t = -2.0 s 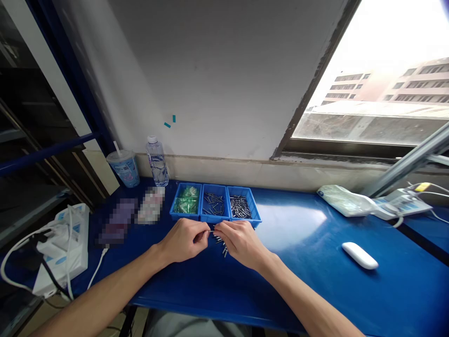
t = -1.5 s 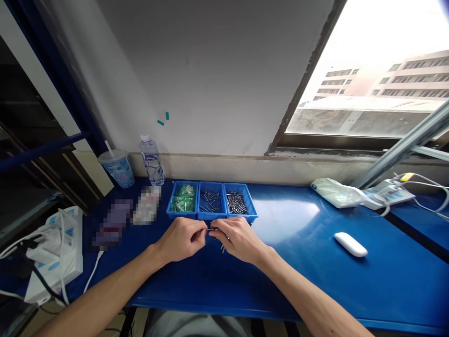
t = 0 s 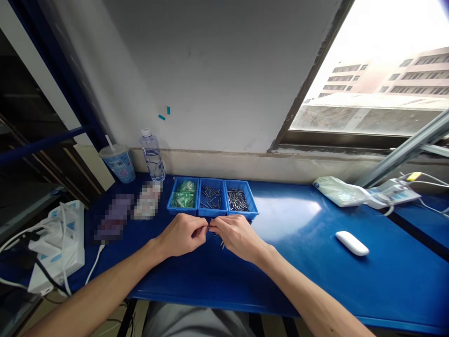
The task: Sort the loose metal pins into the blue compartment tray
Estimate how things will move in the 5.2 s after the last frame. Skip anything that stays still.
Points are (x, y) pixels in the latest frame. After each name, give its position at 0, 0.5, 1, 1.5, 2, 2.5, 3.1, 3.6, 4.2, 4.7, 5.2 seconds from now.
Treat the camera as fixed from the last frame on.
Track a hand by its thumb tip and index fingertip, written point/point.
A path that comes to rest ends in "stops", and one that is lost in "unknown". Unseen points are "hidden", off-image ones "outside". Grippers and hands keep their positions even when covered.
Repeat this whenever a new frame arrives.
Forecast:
small metal pin: (208, 227) (210, 227) (210, 227) (210, 228) (229, 216) hidden hidden hidden hidden hidden hidden
left hand: (203, 228)/(201, 238) (204, 229)/(199, 238) (204, 228)/(200, 239) (204, 230)/(198, 239) (203, 221)/(208, 221) (203, 227)/(205, 227) (205, 227)/(206, 227) (199, 226)/(201, 227) (201, 228)/(201, 229) (200, 229)/(199, 230) (193, 252)/(195, 245)
right hand: (211, 226)/(212, 231) (211, 225)/(213, 229) (212, 226)/(211, 229) (209, 228)/(212, 230) (231, 214)/(224, 215) (210, 225)/(215, 231) (208, 230)/(215, 237) (210, 228)/(215, 235) (209, 229)/(213, 236) (209, 229)/(210, 233) (209, 228)/(211, 232)

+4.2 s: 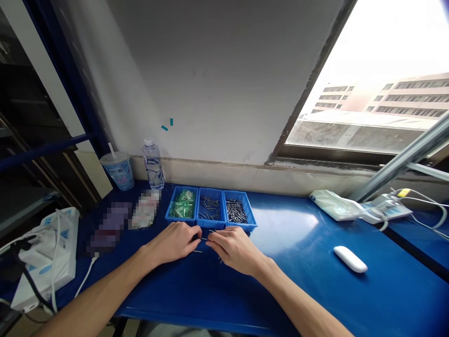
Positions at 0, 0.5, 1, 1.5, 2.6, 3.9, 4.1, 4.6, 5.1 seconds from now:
small metal pin: (204, 239) (202, 238) (200, 239) (205, 232) (207, 237) (207, 229) (207, 232) stops
small metal pin: (198, 251) (198, 251) (198, 251) (201, 261) (202, 243) (201, 244) (201, 244) hidden hidden
left hand: (199, 240)/(199, 241) (198, 240)/(197, 241) (190, 266)/(192, 258) (199, 271)/(198, 261) (204, 236)/(209, 238) (205, 231)/(209, 230) (203, 232)/(205, 238) (201, 236)/(202, 244) (201, 235)/(201, 243)
right hand: (207, 241)/(211, 248) (207, 241)/(208, 245) (207, 240)/(209, 244) (212, 235)/(212, 238) (213, 236)/(212, 239) (213, 231)/(210, 231) (211, 232)/(209, 234) (210, 233)/(212, 239) (211, 234)/(211, 238)

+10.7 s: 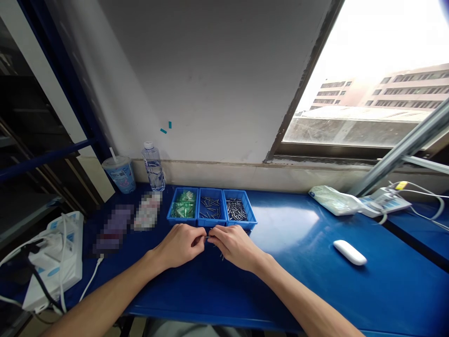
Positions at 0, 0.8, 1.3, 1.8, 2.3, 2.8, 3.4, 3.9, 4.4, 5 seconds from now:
left hand: (201, 239)/(199, 247) (202, 240)/(198, 248) (202, 240)/(198, 249) (202, 240)/(198, 249) (202, 240)/(201, 249) (202, 240)/(196, 248) (202, 240)/(197, 249) (203, 240)/(199, 249) (203, 240)/(201, 249) (201, 236)/(203, 238)
right hand: (209, 238)/(211, 241) (207, 241)/(210, 240) (209, 238)/(214, 246) (208, 241)/(212, 243) (209, 238)/(213, 246) (210, 239)/(212, 244) (208, 241)/(211, 242) (208, 239)/(212, 246) (209, 238)/(213, 247) (219, 217)/(218, 215)

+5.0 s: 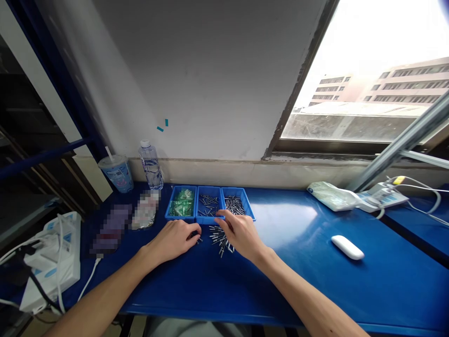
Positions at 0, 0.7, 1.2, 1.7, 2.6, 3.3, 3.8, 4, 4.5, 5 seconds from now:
small metal pin: (200, 240) (203, 237) (205, 235) stops
right hand: (217, 214)/(217, 213) (206, 238)/(207, 242) (206, 237)/(207, 239) (208, 238)/(207, 237) (209, 233)/(207, 236) (206, 235)/(207, 233) (206, 232)/(213, 240) (205, 235)/(207, 232) stops

